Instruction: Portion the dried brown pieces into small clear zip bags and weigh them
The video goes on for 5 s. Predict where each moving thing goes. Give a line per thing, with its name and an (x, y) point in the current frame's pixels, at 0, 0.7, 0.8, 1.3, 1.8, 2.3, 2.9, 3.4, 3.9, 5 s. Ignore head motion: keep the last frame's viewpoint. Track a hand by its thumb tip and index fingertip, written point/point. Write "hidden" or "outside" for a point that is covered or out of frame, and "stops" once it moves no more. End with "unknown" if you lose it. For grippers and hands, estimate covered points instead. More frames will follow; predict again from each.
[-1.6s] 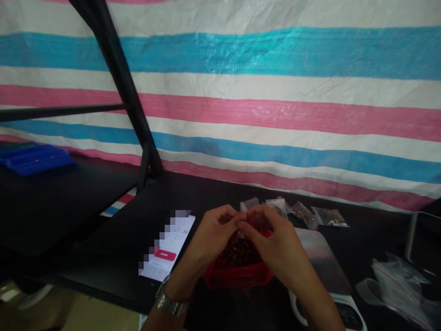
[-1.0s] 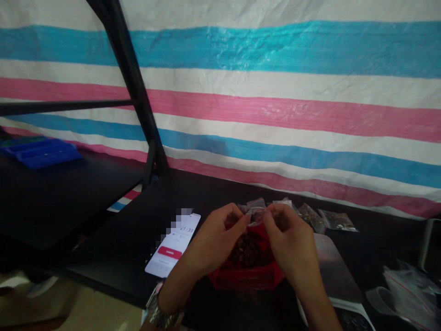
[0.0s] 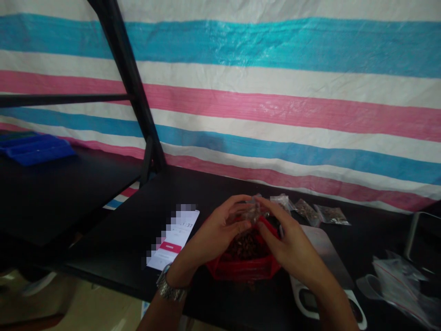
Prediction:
small clear zip bag: (248, 212) (250, 219) (249, 220) (250, 218) (254, 219) (254, 218) (254, 214) (253, 212) (255, 212) (248, 217)
left hand: (254, 225)/(254, 199) (245, 207)/(252, 197) (245, 206)/(256, 199) (247, 205)/(258, 201) (250, 205)/(261, 201) (247, 203)/(252, 192) (250, 211)/(261, 204) (247, 220)/(260, 200) (248, 224)/(258, 199) (246, 219)/(257, 212)
right hand: (260, 220)/(252, 199) (258, 216)/(253, 208) (257, 216)/(254, 209) (259, 215)/(261, 205) (262, 216)/(266, 203) (262, 212)/(266, 201) (262, 213)/(264, 194) (261, 221)/(257, 198) (263, 220)/(259, 198) (260, 225)/(255, 202)

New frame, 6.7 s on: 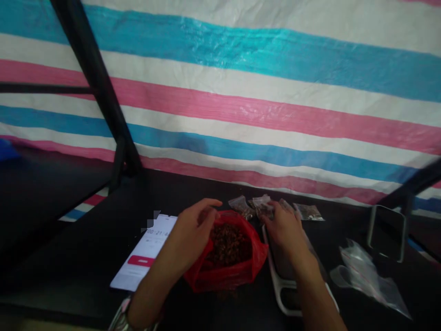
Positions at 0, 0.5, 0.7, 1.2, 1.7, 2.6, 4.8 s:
small clear zip bag: (263, 207) (187, 218) (183, 230) (143, 242) (149, 234) (168, 234) hidden
left hand: (218, 208)/(223, 205) (223, 206)/(228, 215) (231, 218)/(234, 226) (233, 217)/(236, 226) (233, 226)/(226, 233) (228, 226)/(231, 196) (217, 223)/(226, 200)
right hand: (265, 212)/(266, 204) (242, 223)/(228, 214) (245, 224)/(234, 217) (231, 222)/(235, 228) (243, 212)/(247, 218) (257, 207)/(251, 202) unknown

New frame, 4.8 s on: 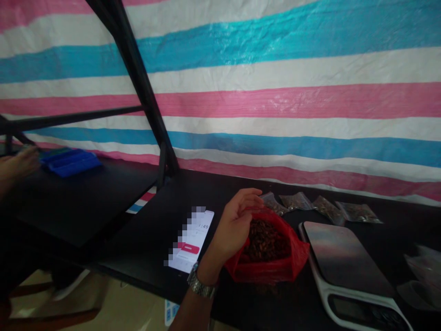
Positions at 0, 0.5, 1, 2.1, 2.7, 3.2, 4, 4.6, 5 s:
small clear zip bag: (273, 203) (273, 203) (275, 192) (268, 225) (270, 216) (271, 208) (253, 212) (257, 211) (263, 207)
left hand: (253, 217)/(261, 194) (247, 208)/(252, 190) (243, 198)/(246, 188) (279, 213)/(263, 222) (279, 209)/(264, 220) (275, 209)/(274, 219) (246, 190)/(256, 198) (269, 216)/(262, 190) (272, 210)/(270, 187)

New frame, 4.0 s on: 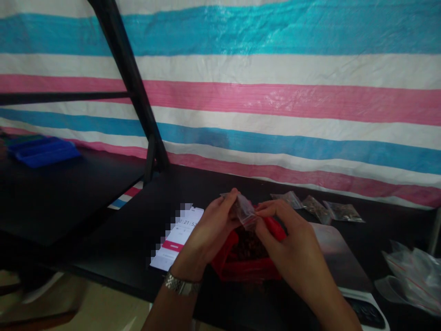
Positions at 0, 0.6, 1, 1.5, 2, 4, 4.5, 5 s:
small clear zip bag: (242, 210) (246, 209) (255, 205) (253, 206) (249, 211) (405, 257) hidden hidden
left hand: (237, 187)/(246, 195) (259, 214)/(253, 188) (262, 208)/(261, 184) (260, 217)/(260, 186) (252, 219)/(252, 186) (250, 199)/(242, 182) (288, 237)/(308, 227) (282, 235)/(305, 224)
right hand: (259, 217)/(255, 222) (280, 214)/(268, 214) (278, 214)/(266, 206) (263, 221)/(250, 212) (261, 221)/(250, 212) (426, 270)/(412, 249) (323, 203)/(323, 207) unknown

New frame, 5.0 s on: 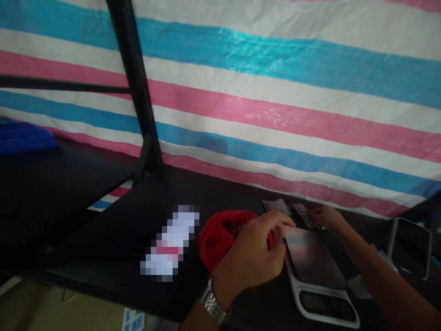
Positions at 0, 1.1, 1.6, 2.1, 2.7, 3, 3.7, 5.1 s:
small clear zip bag: hidden (274, 200) (269, 200) (272, 203) (249, 215) (245, 210) (262, 213) (344, 208)
left hand: (277, 238)/(297, 229) (280, 209)/(277, 200) (270, 216)/(271, 214) (265, 215)/(264, 217) (248, 199)/(240, 196) (256, 205)/(239, 185) (272, 224)/(265, 189) (228, 191)/(232, 172)

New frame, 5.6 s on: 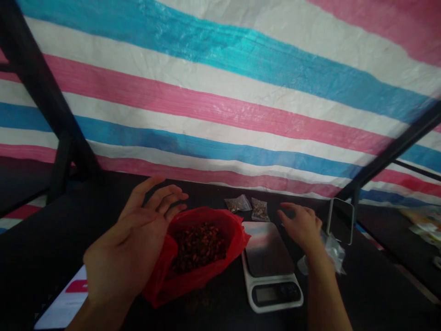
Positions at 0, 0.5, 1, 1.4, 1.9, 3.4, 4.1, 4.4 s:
small clear zip bag: (260, 210) (260, 193) (208, 210) (199, 213) (202, 213) (191, 214) (190, 217) (195, 220)
left hand: (158, 208)/(157, 176) (211, 215)/(214, 211) (214, 216)/(211, 223) (206, 220)/(204, 228) (207, 224)/(201, 233) (194, 225)/(198, 195) (186, 237)/(200, 197) (186, 237)/(202, 198)
right hand: (279, 211)/(279, 208) (263, 194)/(265, 193) (220, 211)/(216, 205) (211, 218)/(203, 222) (210, 224)/(204, 230) (229, 217)/(220, 218) (241, 209)/(234, 209) (239, 209)/(228, 210)

